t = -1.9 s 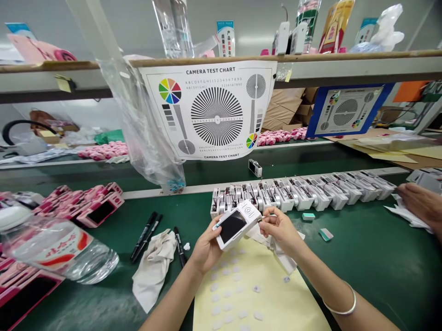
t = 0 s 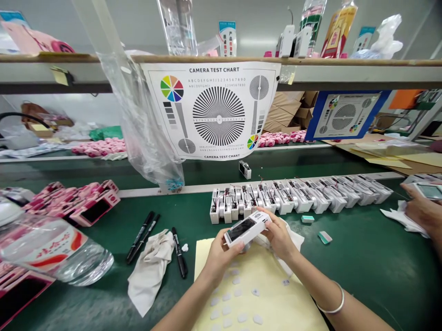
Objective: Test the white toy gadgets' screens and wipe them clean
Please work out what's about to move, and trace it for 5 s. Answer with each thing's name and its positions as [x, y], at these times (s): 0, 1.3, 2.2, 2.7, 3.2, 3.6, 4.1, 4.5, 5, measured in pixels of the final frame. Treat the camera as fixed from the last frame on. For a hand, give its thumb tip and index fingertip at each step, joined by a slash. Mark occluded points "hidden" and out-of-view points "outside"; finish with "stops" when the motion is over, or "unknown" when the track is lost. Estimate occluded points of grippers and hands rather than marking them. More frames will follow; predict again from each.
white toy camera: [247, 229] [251, 240] [249, 241] [249, 241] [249, 241] [249, 239] [248, 239] [247, 250] [247, 253]
left hand: [245, 241]/[238, 232] [237, 256]/[237, 226] [243, 262]/[233, 224] [243, 260]/[233, 224] [241, 259]/[232, 224] [242, 258]/[232, 225] [242, 259]/[233, 226] [250, 276]/[233, 233] [252, 280]/[233, 236]
right hand: [263, 221]/[257, 209] [268, 224]/[257, 222] [255, 234]/[259, 223] [255, 235]/[259, 222] [264, 224]/[258, 222] [267, 220]/[256, 218] [253, 238]/[256, 219] [261, 222]/[250, 224] [260, 222]/[250, 226]

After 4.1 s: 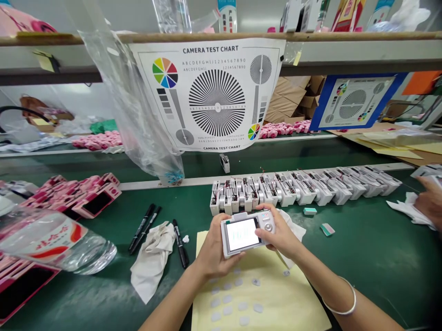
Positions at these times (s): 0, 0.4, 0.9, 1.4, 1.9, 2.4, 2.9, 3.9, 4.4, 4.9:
white toy camera: [248, 232] [246, 243] [247, 245] [251, 232] [249, 226] [249, 227] [249, 228] [249, 227] [249, 231] [249, 233]
left hand: [241, 251]/[233, 218] [249, 269]/[232, 226] [252, 273]/[232, 229] [248, 254]/[231, 220] [242, 240]/[229, 211] [242, 240]/[230, 211] [241, 241]/[229, 211] [242, 241]/[229, 212] [244, 241]/[235, 219] [242, 240]/[237, 220]
right hand: [253, 230]/[256, 211] [261, 215]/[251, 216] [261, 215]/[251, 218] [266, 212]/[256, 210] [260, 224]/[258, 209] [259, 224]/[257, 209] [261, 219]/[257, 208] [264, 227]/[257, 206] [263, 226]/[256, 204] [263, 231]/[254, 209]

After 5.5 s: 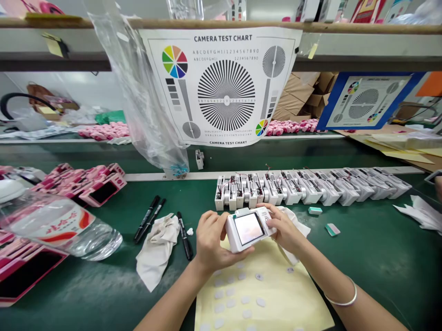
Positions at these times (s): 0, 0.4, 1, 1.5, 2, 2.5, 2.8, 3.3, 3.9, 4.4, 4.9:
white toy camera: [251, 228] [253, 234] [253, 233] [251, 227] [252, 222] [248, 223] [252, 217] [252, 217] [251, 223] [250, 228] [241, 223]
left hand: [256, 248]/[234, 220] [260, 255]/[239, 223] [255, 245]/[245, 224] [252, 241]/[238, 217] [252, 239]/[234, 215] [253, 244]/[232, 215] [247, 233]/[231, 203] [245, 230]/[230, 201] [251, 243]/[233, 210] [255, 252]/[233, 216] [251, 240]/[235, 220]
right hand: [265, 224]/[258, 206] [264, 222]/[256, 207] [265, 227]/[255, 207] [265, 223]/[260, 200] [272, 212]/[269, 197] [267, 215]/[263, 201] [274, 211]/[269, 192] [275, 213]/[271, 193] [268, 221]/[261, 201] [267, 225]/[257, 206] [266, 214]/[257, 216]

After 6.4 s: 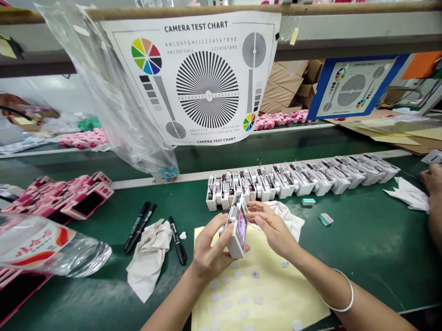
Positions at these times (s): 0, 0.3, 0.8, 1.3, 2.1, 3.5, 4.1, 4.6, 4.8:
white toy camera: [238, 226] [237, 225] [234, 224] [240, 226] [237, 262] [247, 216] [245, 217] [246, 217] [242, 216]
left hand: [246, 244]/[237, 227] [245, 242]/[234, 226] [244, 241]/[224, 218] [239, 252]/[217, 213] [254, 314]/[219, 239] [237, 229]/[224, 207] [233, 228]/[225, 204] [234, 229]/[226, 205] [232, 226]/[223, 202]
right hand: [252, 215]/[242, 218] [253, 215]/[243, 219] [255, 210]/[253, 205] [259, 211]/[252, 198] [253, 227]/[238, 216] [266, 205]/[262, 192] [254, 223]/[256, 197] [256, 222]/[256, 198] [259, 220]/[256, 198]

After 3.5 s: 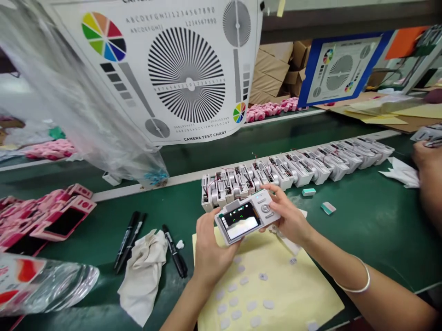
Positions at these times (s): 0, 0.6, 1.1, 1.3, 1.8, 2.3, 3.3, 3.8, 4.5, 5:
right hand: [267, 204]/[262, 189] [256, 224]/[255, 195] [258, 222]/[256, 195] [261, 220]/[255, 196] [259, 220]/[255, 195] [260, 217]/[255, 194] [259, 218]/[256, 195] [259, 217]/[255, 195] [259, 211]/[258, 197] [259, 210]/[257, 197]

